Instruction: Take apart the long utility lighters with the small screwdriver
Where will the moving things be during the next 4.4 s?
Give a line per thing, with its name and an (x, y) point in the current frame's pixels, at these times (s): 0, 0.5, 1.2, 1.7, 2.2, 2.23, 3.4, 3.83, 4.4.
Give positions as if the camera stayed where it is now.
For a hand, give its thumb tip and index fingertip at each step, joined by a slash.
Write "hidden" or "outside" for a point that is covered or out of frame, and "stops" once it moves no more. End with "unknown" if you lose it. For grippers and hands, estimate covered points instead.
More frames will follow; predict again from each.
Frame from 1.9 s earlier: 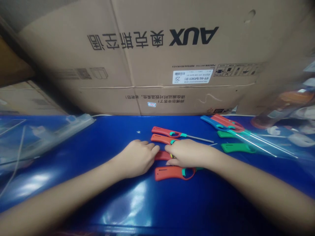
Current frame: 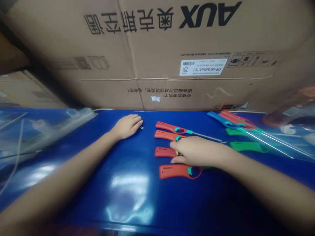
small black and yellow screwdriver: (178, 153) (177, 164) (198, 121) (178, 115) (184, 122) (184, 122) (157, 121) (175, 111) (177, 113)
red long utility lighter: (175, 129) (176, 129) (178, 143) (178, 149) (176, 147) (176, 147) (169, 146) (176, 149) (178, 151)
orange-red long utility lighter: (172, 136) (174, 137) (177, 155) (180, 162) (178, 162) (178, 162) (177, 167) stops
red long utility lighter: (166, 152) (166, 158) (182, 120) (166, 119) (169, 116) (169, 116) hidden (159, 113) (159, 113)
orange-red long utility lighter: (182, 171) (176, 175) (193, 127) (173, 123) (172, 122) (172, 123) hidden (164, 120) (164, 120)
left hand: (143, 122)/(139, 126) (161, 139)/(165, 123) (168, 159)/(178, 143) (169, 164)/(177, 148) (171, 165)/(176, 147) (170, 165)/(176, 147) (159, 153)/(167, 143) (163, 160)/(169, 146) (167, 154)/(168, 144)
right hand: (174, 161)/(180, 156) (186, 187)/(176, 159) (198, 132)/(196, 124) (176, 130)/(170, 117) (175, 126)/(171, 117) (176, 127)/(172, 116) (144, 120)/(146, 119) (163, 105)/(168, 111) (165, 107)/(169, 113)

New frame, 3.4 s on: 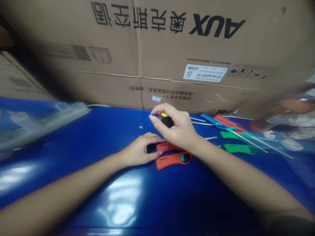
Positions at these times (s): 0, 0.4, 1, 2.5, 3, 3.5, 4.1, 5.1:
small black and yellow screwdriver: (167, 121) (184, 112) (188, 114) (174, 131) (174, 133) (168, 141) (168, 130) (203, 105)
red long utility lighter: (172, 146) (179, 150) (183, 152) (172, 157) (172, 157) (185, 160) (197, 163) (181, 136)
orange-red long utility lighter: (177, 159) (177, 159) (177, 159) (177, 159) (177, 159) (177, 159) (177, 159) (179, 151)
left hand: (161, 153)/(169, 143) (165, 160)/(171, 147) (170, 154)/(170, 144) (149, 162)/(151, 164) (157, 165)/(156, 158) unknown
right hand: (154, 119)/(154, 118) (173, 105)/(177, 112) (177, 107)/(179, 114) (162, 129)/(167, 132) (162, 130)/(166, 134) (156, 138)/(164, 139) (162, 126)/(163, 131) (194, 97)/(195, 104)

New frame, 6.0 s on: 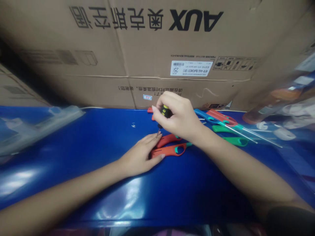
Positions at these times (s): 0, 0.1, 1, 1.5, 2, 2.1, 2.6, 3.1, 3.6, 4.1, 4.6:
small black and yellow screwdriver: (166, 113) (166, 112) (158, 122) (152, 126) (155, 126) (155, 124) (157, 123) (157, 123) (155, 124) (157, 122) (156, 120)
red long utility lighter: (170, 138) (169, 138) (162, 141) (156, 145) (161, 141) (162, 142) (163, 140) (161, 141) (158, 143) (160, 142) (161, 141)
orange-red long utility lighter: (171, 151) (171, 151) (173, 160) stops
left hand: (164, 156)/(164, 136) (161, 154)/(162, 136) (156, 148)/(160, 139) (159, 150)/(160, 141) (159, 149)/(160, 139) (159, 149)/(160, 139) (156, 150)/(160, 141) stops
right hand: (157, 108)/(161, 116) (158, 107)/(163, 115) (150, 117)/(154, 123) (139, 123)/(149, 121) (149, 121)/(151, 121) (150, 122)/(151, 122) (153, 122)/(153, 121) (154, 122)/(150, 118) (151, 125)/(150, 120) (152, 122)/(151, 117) (152, 122)/(149, 115)

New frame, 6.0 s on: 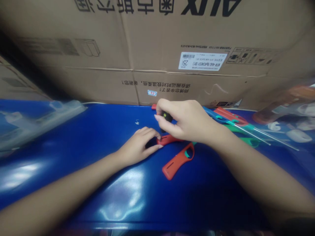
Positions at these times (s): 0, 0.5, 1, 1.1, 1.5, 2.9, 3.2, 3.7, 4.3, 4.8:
small black and yellow screwdriver: (166, 118) (163, 117) (166, 118) (165, 120) (165, 120) (162, 118) (162, 119) (161, 122) (178, 112) (173, 134)
red long utility lighter: (169, 139) (166, 140) (168, 139) (167, 141) (168, 140) (165, 141) (164, 141) (162, 143) (175, 137) (166, 140)
left hand: (162, 147)/(162, 140) (162, 147)/(162, 139) (162, 147)/(163, 139) (162, 147)/(163, 139) (162, 147)/(163, 139) (162, 147)/(162, 139) (162, 147)/(162, 139) (162, 146)/(161, 140) (162, 145)/(162, 142) (161, 140)/(160, 142)
right hand: (159, 119)/(159, 115) (158, 120)/(157, 113) (163, 119)/(160, 116) (160, 123)/(160, 119) (159, 122)/(158, 117) (159, 123)/(152, 110) (159, 123)/(151, 107) (153, 127)/(153, 116) (172, 114)/(173, 114) (170, 146)/(174, 140)

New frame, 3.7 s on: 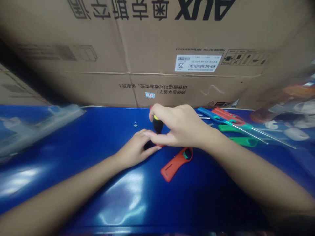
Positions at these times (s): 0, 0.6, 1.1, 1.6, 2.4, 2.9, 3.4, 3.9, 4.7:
small black and yellow screwdriver: (157, 124) (175, 113) (171, 135) (168, 136) (166, 137) (166, 137) (166, 136) (166, 137) (170, 125)
red long utility lighter: (160, 144) (173, 139) (164, 141) (162, 139) (159, 140) (158, 139) (158, 139) (158, 140) (162, 127)
orange-red long utility lighter: (178, 161) (178, 161) (178, 161) (178, 161) (178, 161) (178, 161) (178, 161) (178, 161) (175, 146)
left hand: (161, 148)/(160, 141) (161, 147)/(160, 144) (159, 142)/(158, 144) (158, 138)/(153, 141) (156, 138)/(151, 138) (150, 130)/(144, 134) (134, 119)/(130, 125) (135, 121)/(131, 126) (159, 154)/(162, 145)
right hand: (150, 130)/(150, 118) (168, 116)/(170, 116) (168, 147)/(172, 141) (166, 147)/(168, 142) (164, 145)/(167, 142) (164, 146)/(167, 142) (164, 145)/(167, 142) (164, 146)/(167, 143) (168, 130)/(170, 129)

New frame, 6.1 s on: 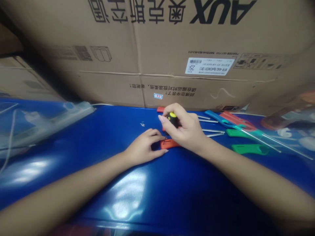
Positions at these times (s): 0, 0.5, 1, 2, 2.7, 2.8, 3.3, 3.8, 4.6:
left hand: (167, 151)/(169, 140) (167, 151)/(168, 141) (165, 150)/(168, 143) (167, 150)/(169, 142) (166, 146)/(170, 142) (164, 144)/(169, 143) (163, 141)/(166, 142) (161, 140)/(162, 141) (162, 145)/(153, 143)
right hand: (160, 119)/(164, 120) (159, 122)/(162, 124) (154, 126)/(168, 127) (170, 124)/(165, 120) (162, 122)/(164, 117) (163, 121)/(162, 113) (165, 123)/(167, 120) (165, 126)/(163, 117) (166, 127)/(165, 119)

